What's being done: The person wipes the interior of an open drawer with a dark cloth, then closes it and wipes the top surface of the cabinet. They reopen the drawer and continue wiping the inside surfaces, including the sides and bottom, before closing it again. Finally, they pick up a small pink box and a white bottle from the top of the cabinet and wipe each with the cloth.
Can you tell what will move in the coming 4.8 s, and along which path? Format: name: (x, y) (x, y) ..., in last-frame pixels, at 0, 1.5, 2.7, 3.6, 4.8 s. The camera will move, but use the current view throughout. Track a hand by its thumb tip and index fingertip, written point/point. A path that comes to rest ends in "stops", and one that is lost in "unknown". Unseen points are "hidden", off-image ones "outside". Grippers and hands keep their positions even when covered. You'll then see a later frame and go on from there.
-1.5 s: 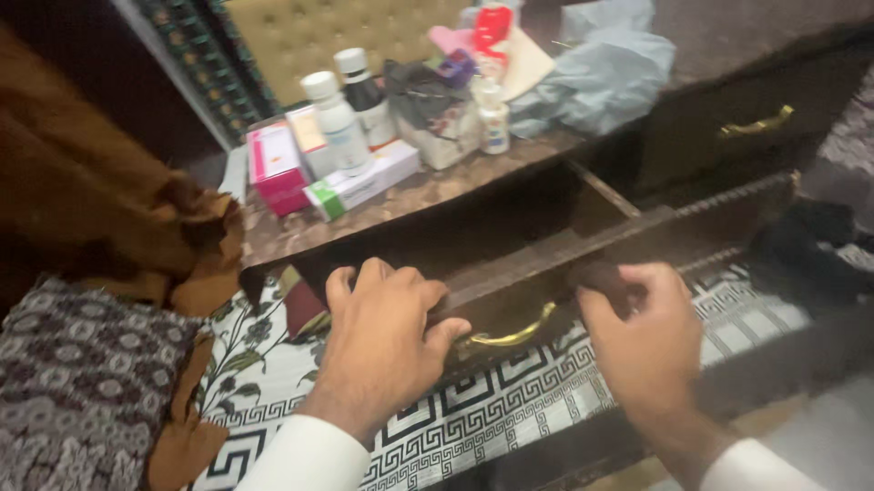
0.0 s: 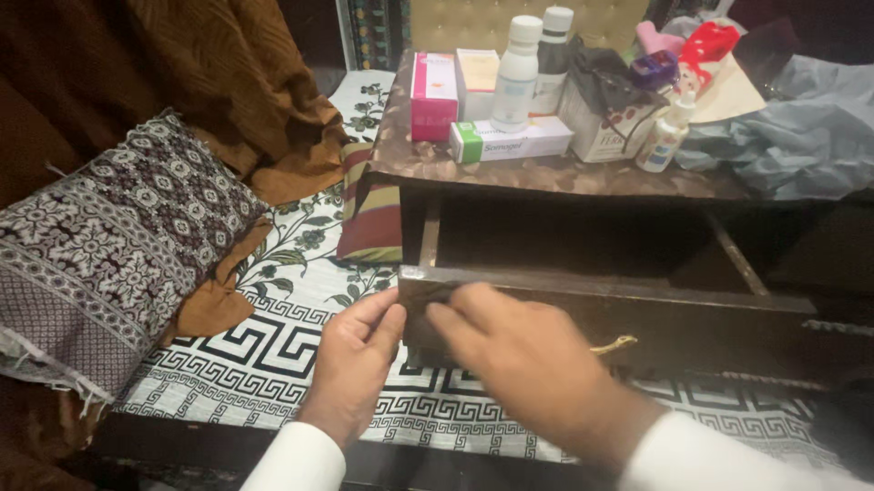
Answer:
dark wooden drawer with gold handle: (587, 286) (580, 284) (570, 280) (586, 285) (569, 346)
dark brown cloth: (434, 307) (733, 353) (623, 270) (781, 327) outside
left hand: (405, 311)/(414, 288) (400, 306)/(400, 286) (396, 303)/(400, 285) (402, 311)/(408, 292) (368, 444)/(370, 419)
right hand: (482, 358)/(447, 314) (728, 387)/(724, 332) (650, 344)/(632, 265) (757, 343)/(756, 299) outside/(776, 460)

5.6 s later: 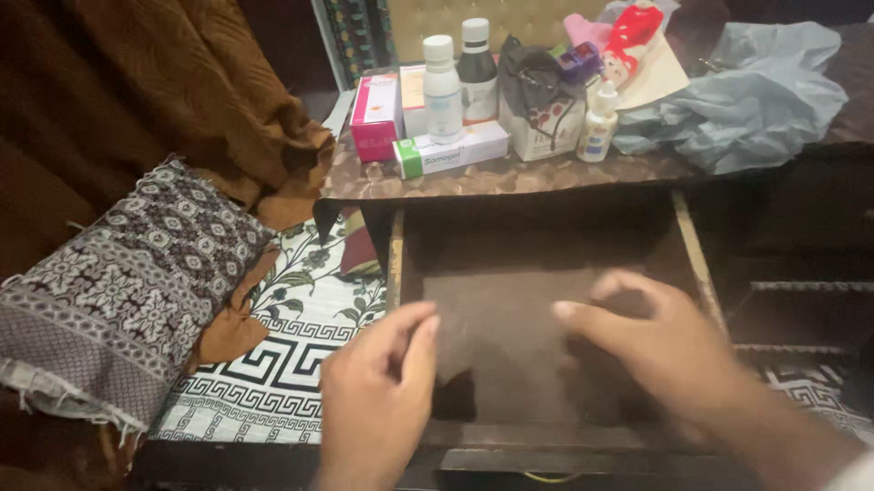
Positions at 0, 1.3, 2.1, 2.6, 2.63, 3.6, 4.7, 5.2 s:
dark brown cloth: (621, 311) (517, 296) (324, 279) (237, 402) (239, 400) (364, 307) (435, 253) (447, 266)
pink and white Brufen box: (377, 116) (297, 109) (300, 344) (308, 314) (310, 312) (351, 295) (343, 316) (332, 327)
left hand: (426, 333)/(425, 307) (313, 128)/(290, 117) (337, 360)/(299, 316) (334, 381)/(293, 332) (336, 381)/(294, 332) (332, 328)/(367, 314) (324, 333)/(374, 325) (306, 336)/(354, 330)
right hand: (584, 319)/(594, 319) (505, 279)/(518, 262) (313, 312)/(291, 259) (263, 389)/(238, 332) (266, 402)/(237, 346) (377, 342)/(365, 279) (427, 285)/(432, 239) (465, 258)/(425, 232)

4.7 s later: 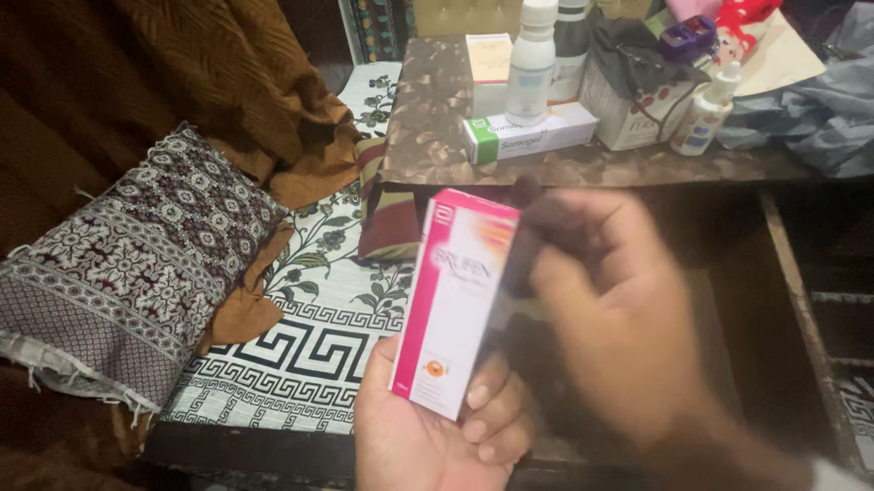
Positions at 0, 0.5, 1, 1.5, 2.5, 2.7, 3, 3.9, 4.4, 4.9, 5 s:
dark brown cloth: (546, 235) (556, 250) (498, 423) (620, 391) (535, 409) (532, 412) (551, 410) (738, 268) (634, 166) (667, 190) (647, 214)
pink and white Brufen box: (453, 303) (440, 316) (418, 295) (524, 310) (484, 355) (484, 356) (487, 355) (489, 311) stops
small white bottle with blue label: (531, 64) (531, 64) (531, 64) (531, 64) hidden hidden hidden outside (591, 250) (614, 235) (589, 230)
left hand: (407, 318)/(473, 314) (388, 321)/(448, 318) (426, 335)/(462, 310) (489, 329)/(519, 338) (440, 364)/(442, 341) (438, 367)/(445, 346) (435, 356)/(435, 339) (591, 40)/(563, 48) (558, 213)/(612, 194) (555, 232)/(582, 192) (528, 231)/(543, 199)
right hand: (537, 272)/(541, 219) (581, 242)/(529, 210) (515, 398)/(499, 377) (550, 315)/(520, 331) (477, 369)/(484, 367) (476, 377)/(493, 381) (490, 365)/(517, 371) (755, 257)/(702, 214) (605, 192)/(601, 150) (649, 196)/(634, 213) (646, 203)/(616, 235)

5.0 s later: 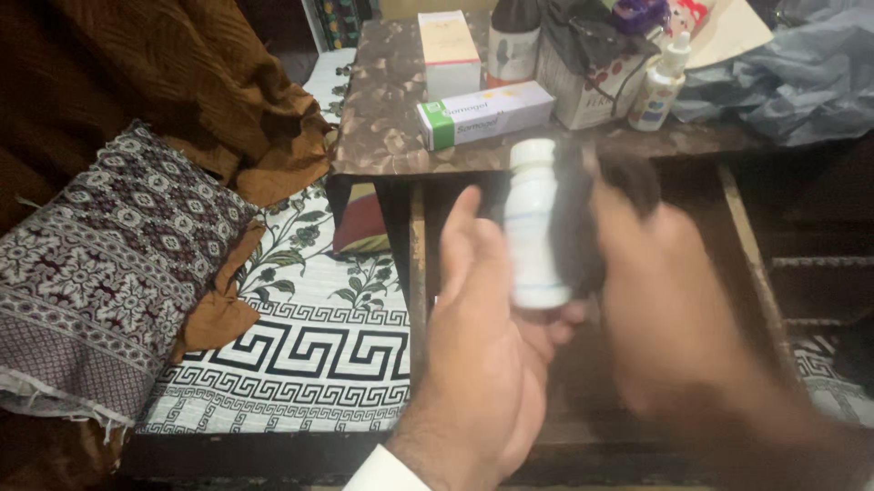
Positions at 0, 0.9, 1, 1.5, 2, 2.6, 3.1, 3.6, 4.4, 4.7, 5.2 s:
dark brown cloth: (594, 205) (612, 205) (594, 202) (563, 178) (600, 256) (585, 357) (550, 385) (639, 348) (492, 300) (501, 308) (577, 261)
small white bottle with blue label: (535, 225) (538, 249) (534, 251) (509, 202) (420, 202) (495, 298) (495, 350) (574, 277) (439, 259) (442, 265) (445, 280)
green and white Somogel box: (485, 116) (485, 116) (485, 116) (485, 116) (485, 116) (485, 116) (485, 116) (485, 116) (443, 162) (450, 193) (471, 243)
left hand: (472, 232)/(492, 195) (502, 181)/(523, 270) (521, 201)/(520, 252) (438, 167)/(515, 216) (396, 198)/(440, 205) (483, 283)/(503, 270) (421, 307)/(426, 286) (440, 160)/(397, 106) (394, 200)/(371, 142) (397, 226)/(383, 171) (417, 274)/(407, 221)
right hand: (590, 194)/(567, 227) (590, 216)/(563, 197) (572, 225)/(556, 204) (555, 221)/(523, 216) (628, 229)/(600, 232) (516, 311)/(512, 295) (490, 357)/(503, 358) (575, 286)/(574, 294) (443, 256)/(453, 271) (444, 260)/(452, 275) (568, 218)/(549, 222)

